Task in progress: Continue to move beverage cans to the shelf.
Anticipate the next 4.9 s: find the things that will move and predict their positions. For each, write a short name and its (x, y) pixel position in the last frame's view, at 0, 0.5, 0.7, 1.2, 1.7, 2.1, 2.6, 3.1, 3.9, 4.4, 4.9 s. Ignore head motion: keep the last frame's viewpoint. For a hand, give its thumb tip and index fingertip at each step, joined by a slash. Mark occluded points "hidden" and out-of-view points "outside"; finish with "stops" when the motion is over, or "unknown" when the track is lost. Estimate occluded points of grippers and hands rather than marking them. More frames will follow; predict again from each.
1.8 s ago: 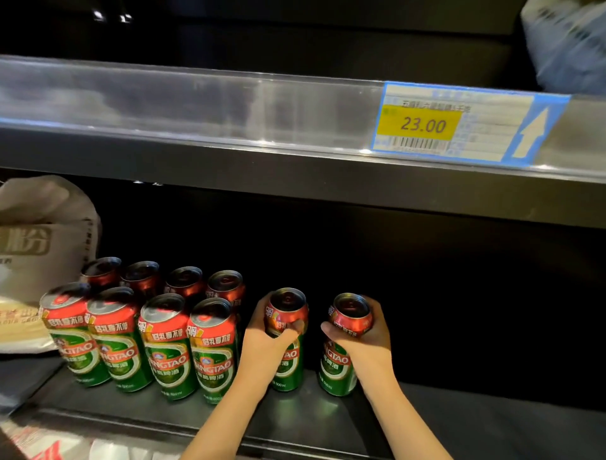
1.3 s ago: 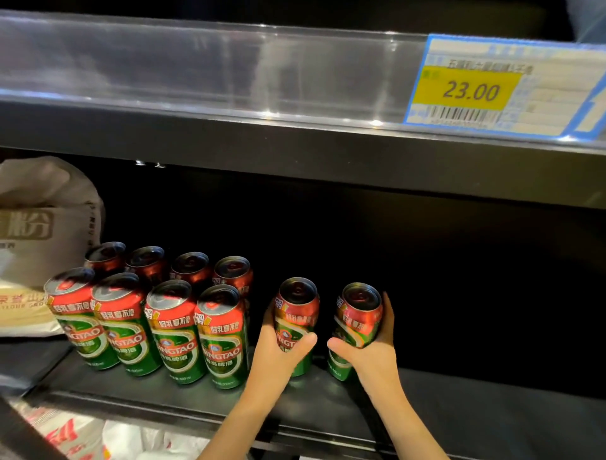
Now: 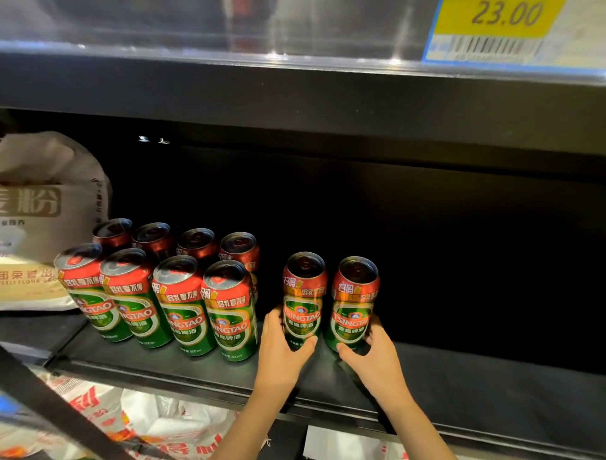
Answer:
tall green and red Tsingtao can: (303, 299) (302, 296) (301, 296) (294, 286) (289, 277) (287, 278) (286, 276) (286, 279) hidden hidden hidden
tall green and red Tsingtao can: (352, 304) (346, 300) (345, 299) (336, 293) (330, 285) (327, 284) (327, 283) (324, 286) hidden hidden hidden
left hand: (315, 338)/(291, 310) (312, 335)/(278, 307) (310, 333)/(279, 309) (302, 322)/(281, 309) (295, 316)/(283, 318) (293, 317)/(272, 314) (291, 323)/(274, 316) (381, 370)/(371, 337) unknown
right hand: (333, 346)/(352, 317) (328, 345)/(346, 314) (327, 344)/(344, 315) (319, 337)/(332, 319) (312, 327)/(334, 313) (312, 327)/(331, 304) (310, 325)/(331, 304) (429, 399)/(433, 367) unknown

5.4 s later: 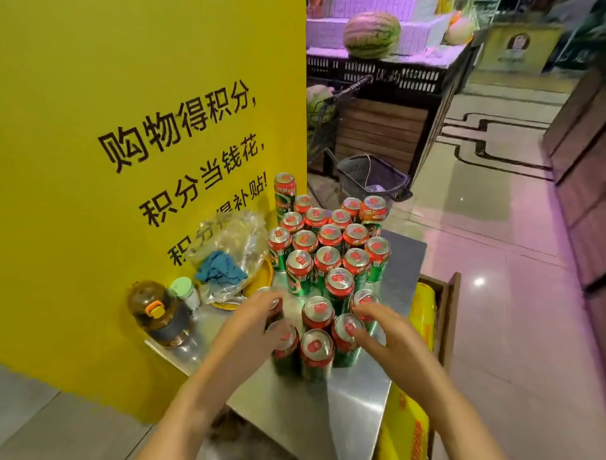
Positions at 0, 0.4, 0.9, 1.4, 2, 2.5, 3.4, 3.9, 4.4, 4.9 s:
tall green and red Tsingtao can: (285, 194) (285, 194) (285, 194) (283, 190) (287, 122) (371, 209) hidden hidden hidden hidden
tall green and red Tsingtao can: (373, 215) (373, 215) (373, 215) (373, 214) (415, 168) (520, 305) hidden hidden hidden hidden
left hand: (291, 311)/(289, 285) (263, 223)/(259, 209) (295, 193)/(270, 179) (296, 189)/(279, 180) (301, 116)/(287, 102) (400, 198)/(397, 177) unknown
right hand: (350, 328)/(347, 306) (338, 244)/(342, 230) (356, 215)/(390, 203) (356, 211)/(379, 205) (398, 160)/(428, 146) (519, 275)/(563, 257) unknown

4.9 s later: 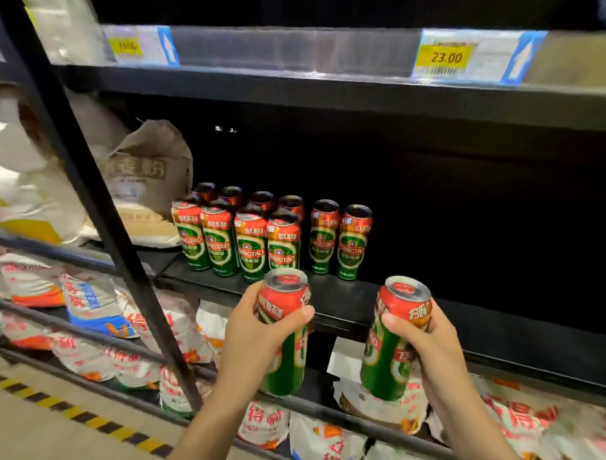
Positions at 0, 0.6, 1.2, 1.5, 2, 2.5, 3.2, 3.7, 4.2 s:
tall green and red Tsingtao can: (284, 332) (320, 259) (323, 251) (323, 254) (324, 266) (324, 266) (325, 264) (325, 261) (322, 265)
tall green and red Tsingtao can: (395, 339) (373, 270) (370, 262) (370, 264) (373, 272) (371, 271) (368, 270) (365, 268) (358, 267)
left hand: (311, 313)/(292, 287) (343, 254)/(323, 231) (343, 254)/(325, 233) (341, 265)/(321, 232) (331, 300)/(313, 272) (331, 298)/(313, 271) (328, 298)/(311, 266) (333, 295)/(311, 267) (329, 299)/(308, 273)
right hand: (384, 327)/(389, 293) (359, 263)/(374, 243) (351, 261)/(373, 245) (353, 277)/(372, 254) (352, 301)/(367, 276) (351, 300)/(365, 276) (350, 300)/(364, 277) (346, 301)/(363, 276) (340, 301)/(357, 275)

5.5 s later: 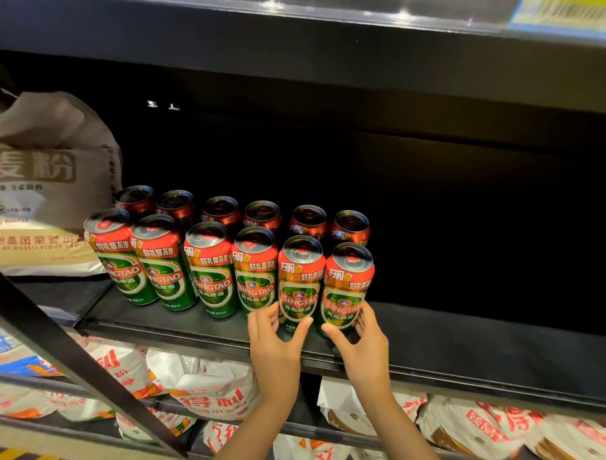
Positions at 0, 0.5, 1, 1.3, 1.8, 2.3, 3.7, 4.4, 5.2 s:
left hand: (310, 319)/(284, 303) (310, 314)/(283, 300) (297, 354)/(288, 325) (341, 402)/(342, 368) unknown
right hand: (322, 328)/(346, 297) (321, 321)/(350, 291) (337, 342)/(377, 306) outside unknown

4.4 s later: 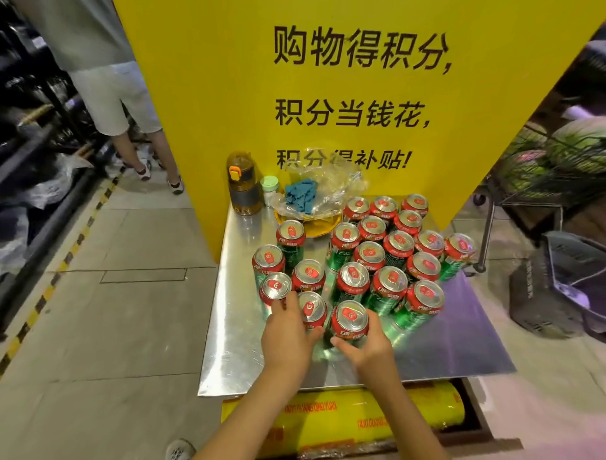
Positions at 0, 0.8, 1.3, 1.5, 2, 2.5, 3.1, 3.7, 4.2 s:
short green and red Tsingtao can: (311, 318) (310, 338) (116, 391) outside outside hidden hidden hidden hidden
short green and red Tsingtao can: (348, 326) (355, 343) (221, 364) (14, 425) outside outside outside hidden hidden
left hand: (321, 323)/(297, 290) (327, 354)/(309, 314) (110, 395)/(90, 354) outside unknown
right hand: (331, 344)/(348, 316) (337, 363)/(352, 331) (190, 391)/(220, 333) outside/(22, 382) outside outside unknown

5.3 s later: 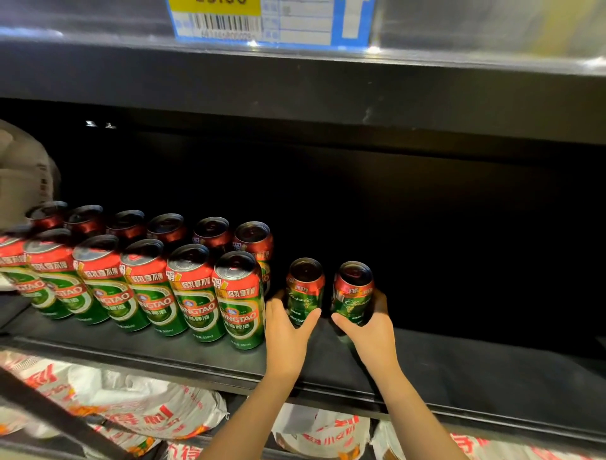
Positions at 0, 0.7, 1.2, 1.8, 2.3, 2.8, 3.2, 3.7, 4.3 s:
right hand: (332, 317)/(360, 290) (330, 318)/(357, 289) (331, 317)/(355, 291) (328, 319)/(348, 300) (327, 316)/(348, 297) (330, 317)/(350, 290) (330, 316)/(353, 289) (332, 317)/(350, 298) (333, 315)/(353, 292)

